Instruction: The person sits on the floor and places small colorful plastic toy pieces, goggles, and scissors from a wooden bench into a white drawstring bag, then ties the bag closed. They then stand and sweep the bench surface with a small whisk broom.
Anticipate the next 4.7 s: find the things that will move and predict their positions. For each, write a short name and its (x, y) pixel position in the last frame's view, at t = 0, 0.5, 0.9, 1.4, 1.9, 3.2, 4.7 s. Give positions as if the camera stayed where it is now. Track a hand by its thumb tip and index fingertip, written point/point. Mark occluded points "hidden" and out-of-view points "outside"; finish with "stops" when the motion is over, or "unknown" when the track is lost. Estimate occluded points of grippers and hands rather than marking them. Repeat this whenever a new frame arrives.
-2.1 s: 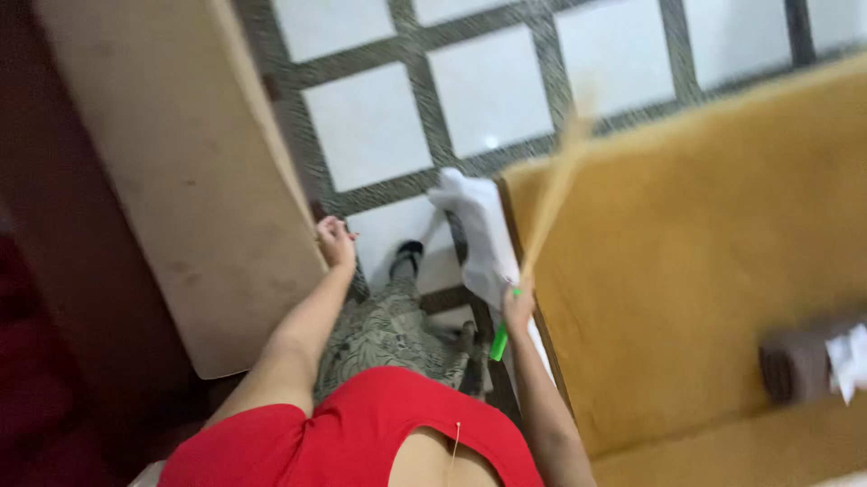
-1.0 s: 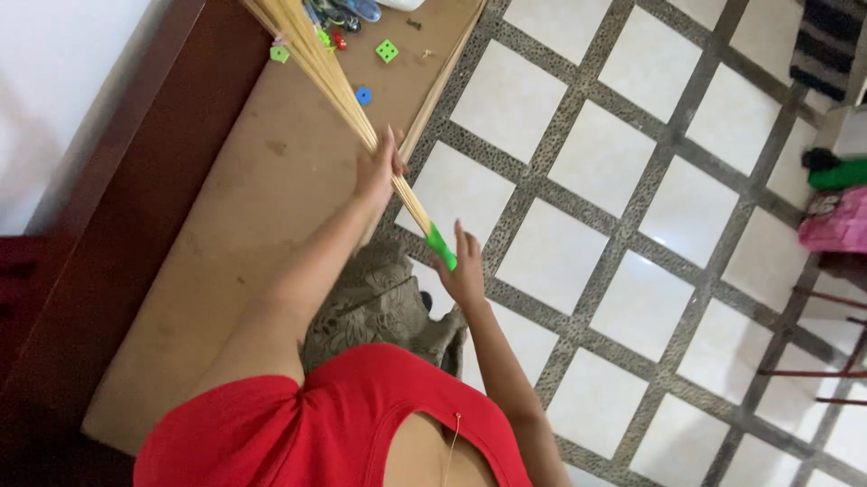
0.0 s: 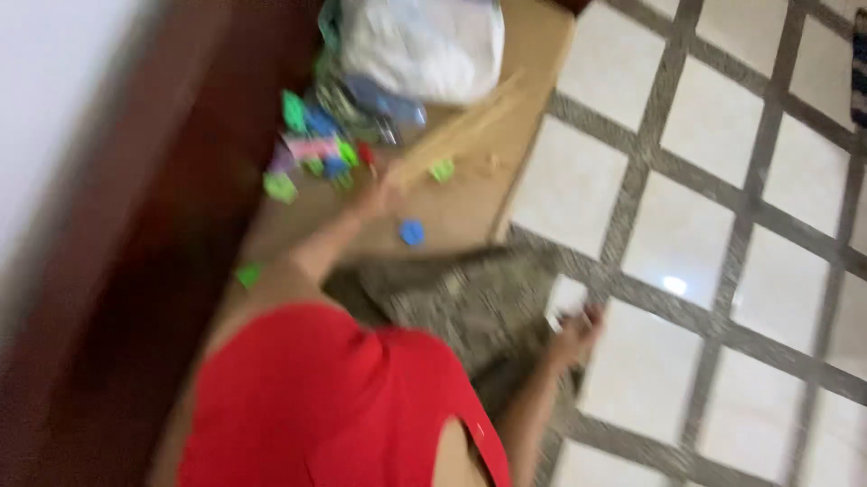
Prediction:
stick whisk broom with green handle: (386, 183) (390, 200) stops
white drawstring bag: (420, 49) (420, 49) (420, 49) (430, 54) (468, 169) (455, 236) (461, 254)
blue pentagon block: (412, 233) (412, 233) (412, 233) (412, 233) (412, 233) (412, 233) (402, 249)
left hand: (413, 200)/(405, 173) (363, 85)/(346, 67) (377, 97)/(358, 97) (444, 3)/(437, 4) (512, 179)/(510, 173) (426, 216)/(451, 212) (389, 252)/(412, 231)
right hand: (587, 317)/(601, 311) (468, 244)/(476, 233) (439, 240)/(447, 230) (447, 245)/(451, 239) (472, 250)/(479, 242) (463, 294)/(475, 289) (452, 289)/(456, 282)

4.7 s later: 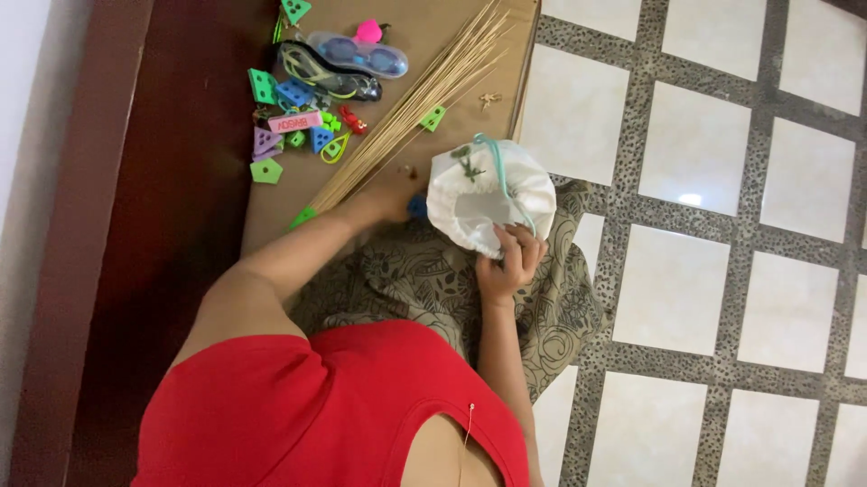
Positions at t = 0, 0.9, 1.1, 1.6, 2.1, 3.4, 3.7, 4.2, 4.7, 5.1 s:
white drawstring bag: (490, 196) (500, 199) (500, 198) (500, 201) (499, 203) (512, 200) (530, 194) (515, 187) (495, 198) (493, 194)
blue pentagon block: (417, 206) (430, 140) (440, 137) (447, 130) (436, 86) (498, 119) (516, 205) (493, 189) hidden hidden
light green square block: (432, 118) (432, 118) (442, 103) (449, 96) (455, 70) (500, 99) (518, 183) hidden hidden hidden
left hand: (405, 211)/(426, 183) (432, 144)/(433, 136) (440, 144)/(441, 134) (441, 141)/(450, 118) (432, 91)/(438, 77) (504, 131)/(500, 110) (512, 218)/(522, 203) (492, 168)/(504, 169) (413, 113)/(415, 90) (338, 94)/(348, 66)
right hand: (492, 236)/(497, 227) (504, 233)/(511, 228) (504, 234)/(511, 229) (505, 238)/(514, 230) (507, 240)/(517, 233) (522, 237)/(530, 225) (515, 237)/(523, 223) (513, 241)/(518, 231) (491, 237)/(508, 217) (483, 233)/(507, 215)

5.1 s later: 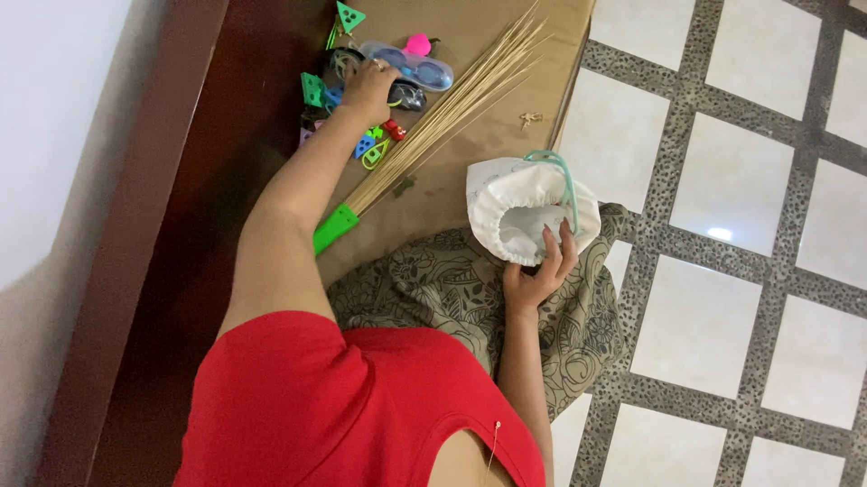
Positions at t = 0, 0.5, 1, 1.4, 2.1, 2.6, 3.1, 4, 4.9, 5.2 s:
white drawstring bag: (531, 208) (531, 210) (557, 209) (559, 190) (546, 183) (524, 185) (522, 198) (573, 227) (541, 202) (552, 197)
black goggles in clear case: (379, 81) (401, 76) (588, 194) (572, 190) (556, 192) (556, 192) (556, 192) hidden hidden hidden
blue goggles in clear case: (409, 66) (409, 66) (409, 66) (409, 66) (409, 66) (409, 66) (396, 79) (546, 256) (564, 254) (555, 195)
left hand: (385, 99)/(398, 73) (414, 110)/(418, 60) (554, 221)/(563, 134) (541, 228)/(567, 206) (505, 164)/(542, 123) (505, 148)/(510, 131) (401, 97)/(413, 62) (531, 260)/(573, 251) (500, 221)/(541, 187) (503, 198)/(551, 172)
right hand: (521, 246)/(547, 230) (528, 247)/(542, 231) (535, 243)/(545, 233) (534, 241)/(544, 235) (561, 235)/(567, 230) (540, 241)/(557, 225) (539, 244)/(561, 227) (521, 312)/(619, 286) (545, 266)/(602, 247) (546, 231)/(578, 199)

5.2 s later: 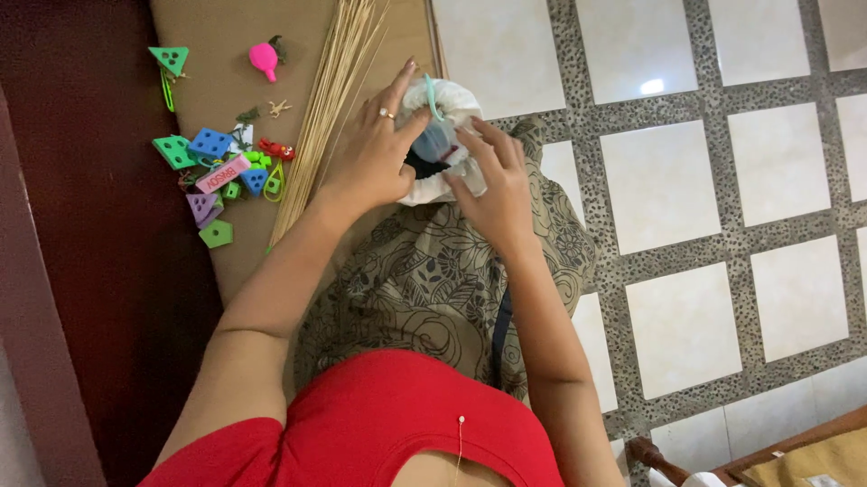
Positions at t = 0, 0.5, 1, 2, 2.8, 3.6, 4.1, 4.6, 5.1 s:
white drawstring bag: (439, 141) (432, 142) (422, 154) (418, 150) (421, 137) (428, 148) (414, 151) stops
blue triangle block: (253, 180) (253, 180) (252, 172) (250, 156) (450, 172) hidden hidden hidden hidden
pink rectangular tag: (222, 173) (222, 173) (222, 173) (235, 152) hidden hidden hidden hidden hidden
lime green toy binoculars: (257, 160) (257, 160) (257, 160) (257, 160) (257, 160) (257, 160) (280, 158) (283, 130) (287, 124)
left hand: (398, 164)/(428, 116) (390, 144)/(439, 81) (321, 120)/(317, 91) (260, 161)/(238, 148) (450, 158)/(453, 150) (401, 158)/(402, 130) (297, 173)/(264, 142) (277, 138)/(279, 118) (290, 150)/(285, 124)
right hand: (448, 178)/(459, 133) (459, 191)/(455, 179) (443, 193)/(480, 169) (428, 197)/(481, 167) (440, 198)/(488, 166) (441, 198)/(472, 171) stops

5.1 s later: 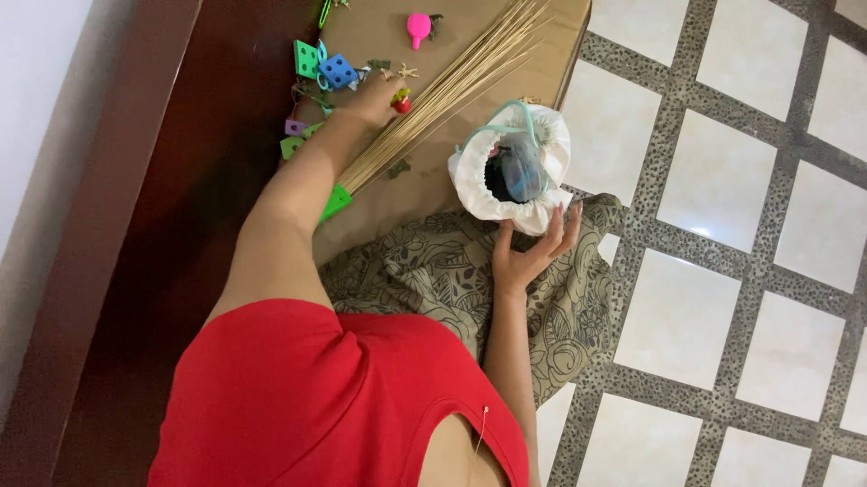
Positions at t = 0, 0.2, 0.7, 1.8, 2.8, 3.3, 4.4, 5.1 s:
lime green toy binoculars: (401, 95) (419, 78) (550, 193) (499, 175) (499, 175) (499, 175) hidden hidden
small red toy: (401, 106) (432, 84) (546, 203) hidden hidden hidden hidden hidden
teal square block: (308, 60) (308, 60) (308, 60) hidden (361, 90) (434, 56) hidden hidden
blue square block: (337, 72) (337, 72) (337, 72) (346, 75) (370, 87) (455, 51) (507, 164) hidden
left hand: (390, 117)/(398, 94) (428, 97)/(429, 70) (536, 205)/(556, 191) (340, 68)/(332, 34) (362, 100)/(370, 76) (441, 71)/(446, 40) (465, 93)/(502, 56) (347, 162)/(332, 125)
right hand: (509, 216)/(558, 208) (510, 218)/(562, 210) (514, 217)/(567, 210) (514, 220)/(564, 211) (515, 221)/(563, 210) (518, 223)/(568, 213) (521, 221)/(577, 212) (516, 218)/(569, 208)

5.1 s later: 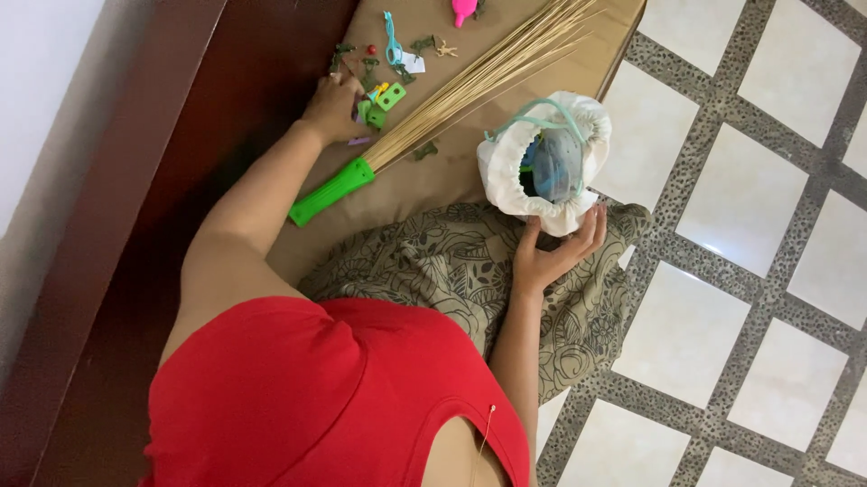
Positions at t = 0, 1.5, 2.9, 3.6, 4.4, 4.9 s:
white drawstring bag: (546, 162) (551, 163) (559, 175) (553, 161) (576, 151) (562, 148)
purple triangle block: (359, 139) (425, 91) (562, 179) (510, 158) (469, 141) (469, 141)
light green rectangular block: (390, 96) (420, 108) (562, 155) (557, 147) stops
light green pentagon block: hidden (382, 69) (382, 69) (382, 69) (382, 69) (362, 70)
left hand: (371, 134)/(359, 94) (427, 124)/(416, 71) (551, 175)/(571, 164) (520, 154)/(514, 89) (598, 101)/(567, 87) (426, 66)/(428, 36)
right hand: (538, 211)/(594, 207) (542, 215)/(594, 209) (545, 222)/(592, 215) (550, 205)/(572, 191) (584, 204)/(599, 189) (588, 250)/(612, 225)

